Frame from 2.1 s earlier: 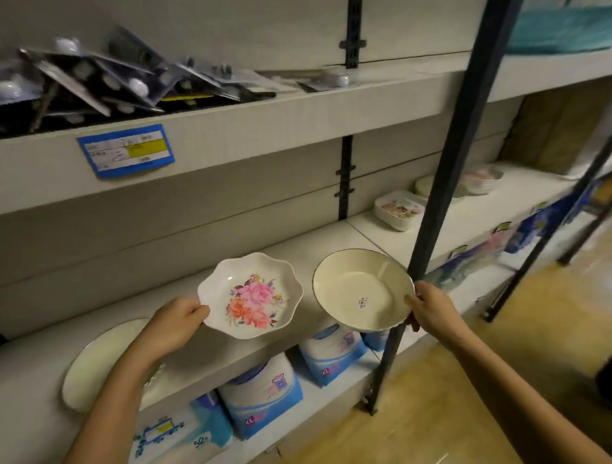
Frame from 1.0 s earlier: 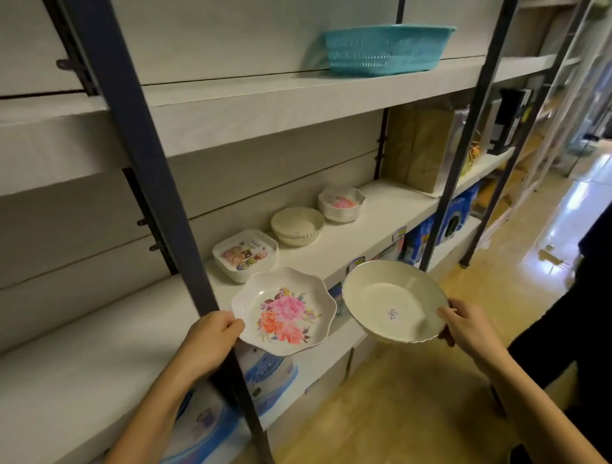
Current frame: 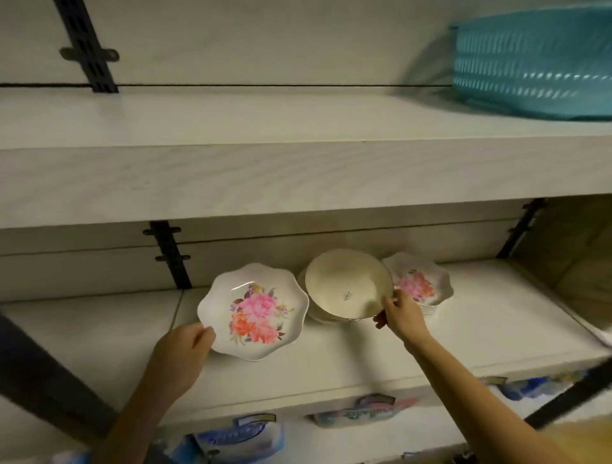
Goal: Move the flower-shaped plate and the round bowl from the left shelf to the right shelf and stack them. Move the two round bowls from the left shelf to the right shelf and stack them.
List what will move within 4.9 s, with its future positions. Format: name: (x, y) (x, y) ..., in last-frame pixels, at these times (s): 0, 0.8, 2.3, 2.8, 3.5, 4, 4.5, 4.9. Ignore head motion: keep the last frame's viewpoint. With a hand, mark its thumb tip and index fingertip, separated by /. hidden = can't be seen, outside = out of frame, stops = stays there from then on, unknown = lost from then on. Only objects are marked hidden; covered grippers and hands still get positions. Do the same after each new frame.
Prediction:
flower-shaped plate with pink flowers: (253, 312) (308, 293) (416, 276) stops
round cream bowl: (348, 284) (335, 283) stops
left hand: (211, 324)/(204, 351) (274, 303)/(275, 321) (348, 291)/(338, 298) (201, 401)/(192, 420) outside outside outside outside
right hand: (385, 298)/(381, 301) (406, 308)/(398, 312) (429, 297)/(418, 299) (300, 358)/(286, 347) outside outside outside outside

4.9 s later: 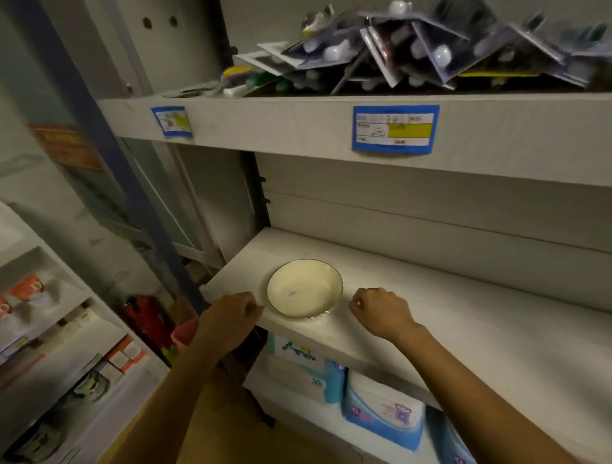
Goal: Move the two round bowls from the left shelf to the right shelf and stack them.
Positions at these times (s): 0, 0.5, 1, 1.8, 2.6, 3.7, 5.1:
round cream bowl: (304, 288) (304, 289) (341, 277) (465, 350) hidden hidden hidden
round cream bowl: hidden hidden (296, 292) (342, 297) outside outside outside
left hand: (263, 302)/(255, 316) (246, 286)/(235, 296) (265, 283)/(255, 299) (304, 296)/(302, 317) outside outside outside
right hand: (349, 297)/(356, 300) (337, 301)/(344, 300) (378, 295)/(368, 311) (527, 393)/(510, 418) unknown

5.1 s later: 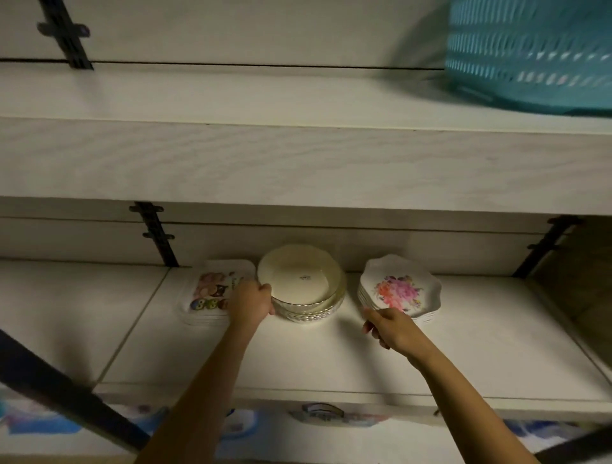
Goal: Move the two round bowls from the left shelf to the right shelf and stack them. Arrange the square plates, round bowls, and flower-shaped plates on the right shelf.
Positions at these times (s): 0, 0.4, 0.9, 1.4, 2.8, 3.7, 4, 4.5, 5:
stack of square owl plates: (216, 291) (216, 291) (216, 291) (216, 291) (216, 319) (411, 370) (477, 368) (495, 350) (493, 346)
left hand: (264, 285)/(272, 306) (282, 288)/(270, 300) (271, 311)/(268, 332) (195, 311)/(193, 319) (178, 337)/(192, 328) (386, 386)/(375, 382) (442, 374)/(439, 369) (467, 356)/(454, 357) (362, 316)/(363, 332)
right hand: (363, 304)/(363, 333) (373, 311)/(373, 341) (355, 321)/(356, 344) (295, 323)/(292, 336) (243, 321)/(246, 331) (449, 366)/(444, 352) (512, 361)/(506, 355) (532, 347)/(523, 347) (444, 312)/(437, 296)

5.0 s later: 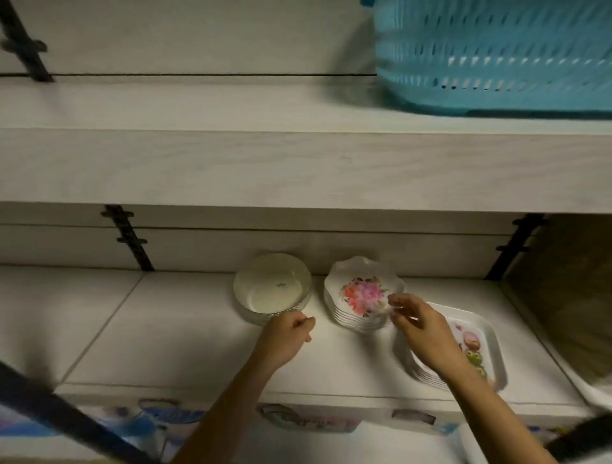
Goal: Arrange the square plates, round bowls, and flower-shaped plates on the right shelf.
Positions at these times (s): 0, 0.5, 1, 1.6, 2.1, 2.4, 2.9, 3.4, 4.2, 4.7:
round cream bowl: (273, 283) (271, 283) (262, 291) (185, 319) (158, 329) stops
stack of square owl plates: (459, 348) (459, 348) (459, 348) (459, 348) (459, 348) (459, 348) (459, 348) (450, 349) (386, 296) (265, 318)
stack of round cream bowls: (273, 288) (271, 289) (262, 296) (187, 324) (159, 334) stops
left hand: (313, 317)/(313, 333) (226, 285)/(224, 292) (223, 306)/(234, 289) (138, 335)/(154, 319) (108, 341)/(112, 312) (150, 321)/(164, 303) (351, 345)/(356, 344) (413, 357)/(419, 346) (343, 303)/(353, 298) (217, 333)/(235, 323)
right hand: (392, 313)/(388, 297) (290, 295)/(296, 302) (276, 309)/(290, 301) (197, 340)/(217, 334) (169, 349)/(193, 346) (234, 338)/(252, 328) (452, 344)/(451, 334) (485, 368)/(484, 369) (423, 316)/(416, 313) (294, 331)/(295, 332)

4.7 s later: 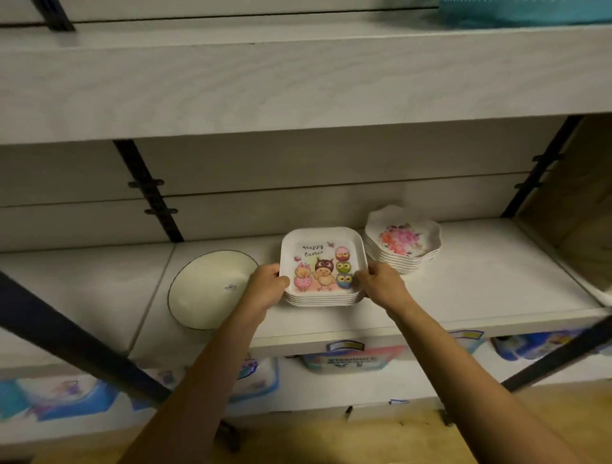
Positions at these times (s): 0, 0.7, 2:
flower-shaped plate with pink flowers: (403, 234) (403, 234) (424, 243)
stack of square owl plates: (323, 266) (334, 291) (332, 285)
stack of flower-shaped plates: (403, 240) (403, 240) (424, 248)
left hand: (284, 284)/(295, 274) (305, 303)/(307, 299) (396, 251)/(383, 253)
right hand: (356, 273)/(353, 276) (365, 292)/(364, 296) (449, 249)/(447, 240)

